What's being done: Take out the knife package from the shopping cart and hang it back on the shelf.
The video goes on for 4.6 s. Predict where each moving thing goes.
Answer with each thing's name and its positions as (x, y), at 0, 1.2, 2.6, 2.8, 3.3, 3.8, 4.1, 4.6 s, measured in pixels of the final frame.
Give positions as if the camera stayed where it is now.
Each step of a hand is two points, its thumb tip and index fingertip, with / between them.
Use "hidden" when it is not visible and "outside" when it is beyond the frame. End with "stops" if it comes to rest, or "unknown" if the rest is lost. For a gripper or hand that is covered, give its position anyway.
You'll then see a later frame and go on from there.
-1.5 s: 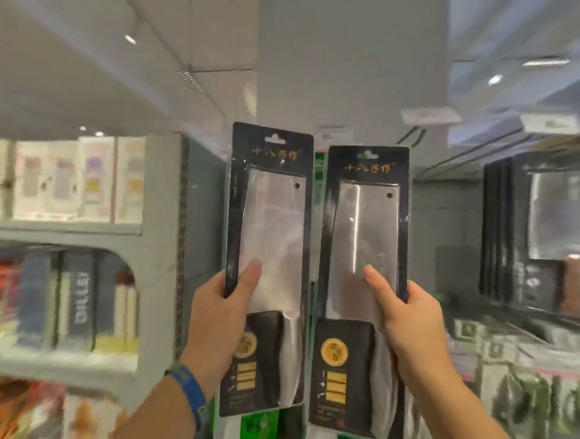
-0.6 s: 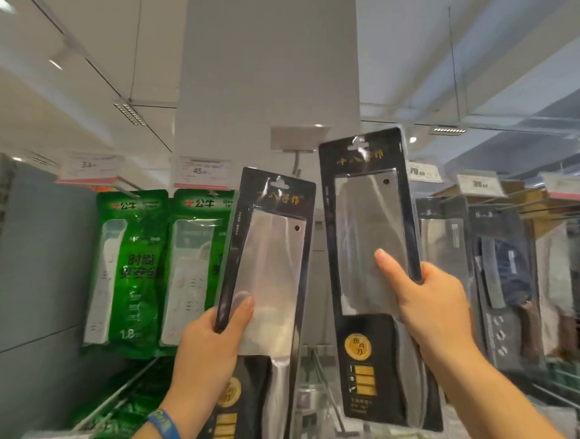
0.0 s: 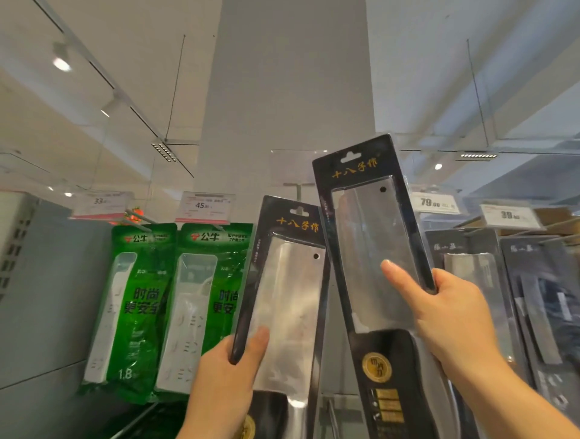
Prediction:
black cleaver package: (283, 339) (270, 337) hidden (258, 390) stops
black cleaver package: (385, 299) (366, 301) (289, 354) (302, 349) (311, 355) (299, 356) (315, 347) (310, 349)
plastic price tag holder: (299, 166) (299, 166) (298, 171) (297, 173) stops
left hand: (262, 323)/(261, 351) (275, 312)/(273, 331) (294, 167)/(286, 175) (293, 169)/(283, 180) stops
right hand: (387, 267)/(410, 298) (368, 269)/(384, 304) (303, 320)/(337, 368) (314, 322)/(328, 362) (325, 324)/(333, 363) (317, 326)/(326, 364) (327, 327)/(322, 365) (322, 308)/(342, 348)

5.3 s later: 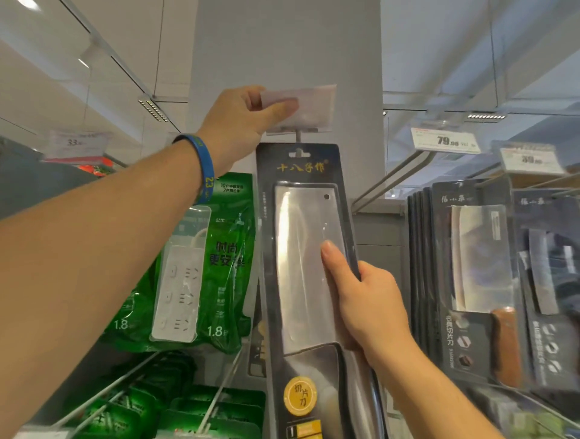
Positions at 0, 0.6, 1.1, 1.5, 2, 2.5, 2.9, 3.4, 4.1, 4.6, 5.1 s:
black cleaver package: (314, 294) (316, 295) (323, 291) (333, 293) (317, 297) (295, 291) (292, 281) (267, 315) hidden hidden hidden
plastic price tag holder: (298, 109) (297, 109) (298, 106) (298, 107) (301, 106) (304, 125) (302, 125) hidden hidden hidden hidden
left hand: (294, 103)/(288, 108) (294, 104)/(283, 118) (293, 102)/(281, 114) (292, 104)/(281, 114) (291, 102)/(281, 116) (293, 137)/(290, 130) (275, 160)/(274, 131) outside unknown
right hand: (326, 244)/(343, 296) (324, 239)/(352, 288) (331, 234)/(353, 285) (339, 234)/(345, 285) (323, 238)/(340, 287) (306, 250)/(322, 271) (320, 278)/(332, 293) outside unknown

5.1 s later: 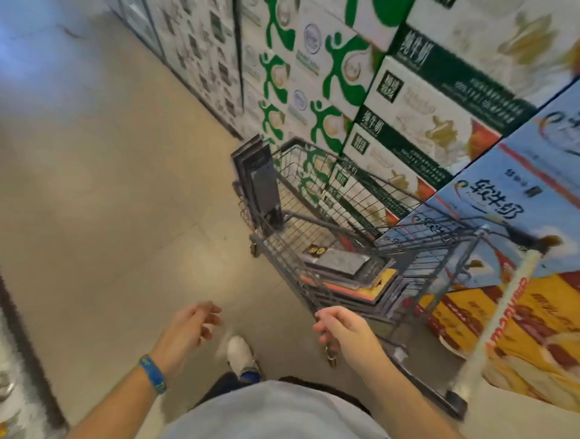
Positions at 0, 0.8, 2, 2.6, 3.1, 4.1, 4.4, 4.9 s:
yellow cleaver package: (358, 287) (358, 287) (353, 303) (337, 191) (355, 101) (423, 231) (462, 340) outside
black cleaver package: (343, 262) (345, 262) (331, 271) (342, 211) (387, 126) (455, 343) outside outside
left hand: (210, 299)/(221, 309) (290, 193)/(295, 205) (290, 199)/(295, 208) (314, 187)/(328, 167) (374, 108)/(363, 121) (437, 218)/(450, 217) (516, 329)/(507, 351) outside
right hand: (321, 308)/(315, 312) (368, 261)/(387, 255) (351, 279)/(362, 283) (371, 190)/(360, 186) (406, 36)/(433, 31) (499, 336)/(482, 349) outside unknown

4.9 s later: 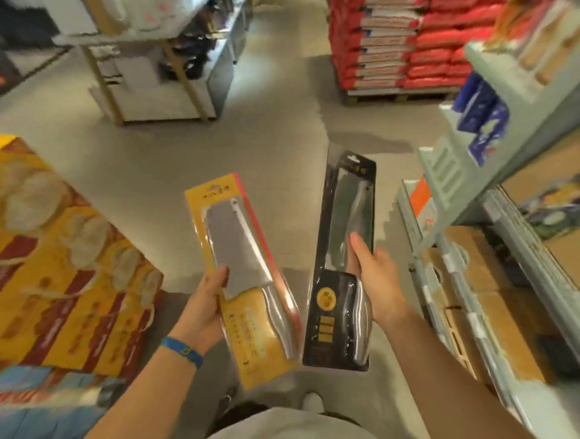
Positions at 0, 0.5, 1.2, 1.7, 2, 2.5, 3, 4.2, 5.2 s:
yellow cleaver package: (245, 279) (356, 204) outside outside hidden hidden hidden hidden hidden
black cleaver package: (341, 258) (448, 232) outside hidden hidden hidden hidden hidden hidden
left hand: (229, 269)/(238, 263) (364, 178)/(353, 192) outside outside outside unknown
right hand: (350, 237)/(345, 251) (466, 212)/(457, 230) outside unknown

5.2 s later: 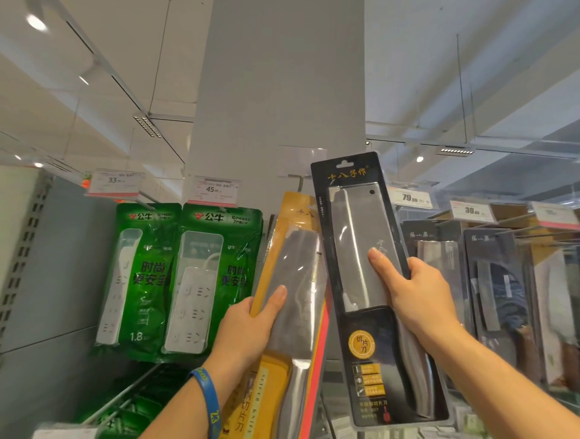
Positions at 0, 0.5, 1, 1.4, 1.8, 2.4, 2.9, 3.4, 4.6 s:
yellow cleaver package: (285, 326) (273, 323) (281, 318) (283, 327) (280, 321) (259, 333) stops
black cleaver package: (376, 290) (378, 291) (381, 295) (381, 293) (366, 299) (350, 309) (311, 318) (300, 334) (309, 317)
plastic price tag holder: (302, 160) (302, 160) (302, 160) (302, 160) (302, 160) (302, 160) (307, 164) (302, 171) (301, 176)
left hand: (280, 288)/(277, 307) (262, 285)/(261, 307) (276, 278)/(269, 300) (276, 283)/(268, 306) (278, 279)/(274, 301) (278, 174)/(255, 160) (300, 163)/(291, 170) (297, 167)/(285, 176) (297, 170)/(283, 182)
right hand: (374, 252)/(390, 280) (375, 254)/(390, 284) (378, 257)/(396, 288) (380, 254)/(397, 287) (365, 254)/(390, 283) (359, 269)/(369, 302) (317, 291)/(343, 327) (317, 303)/(325, 349) (324, 282)/(341, 330)

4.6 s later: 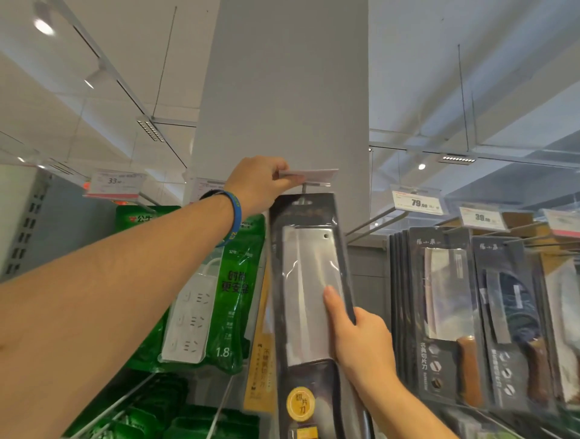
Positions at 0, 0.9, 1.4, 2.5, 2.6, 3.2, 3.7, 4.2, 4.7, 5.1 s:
black cleaver package: (314, 326) (323, 334) (300, 328) (293, 344) hidden hidden hidden hidden hidden hidden
left hand: (303, 172)/(288, 184) (307, 172)/(289, 181) (304, 187)/(298, 182) outside outside unknown
right hand: (330, 289)/(347, 339) (333, 287)/(350, 328) (309, 286)/(317, 315) outside unknown

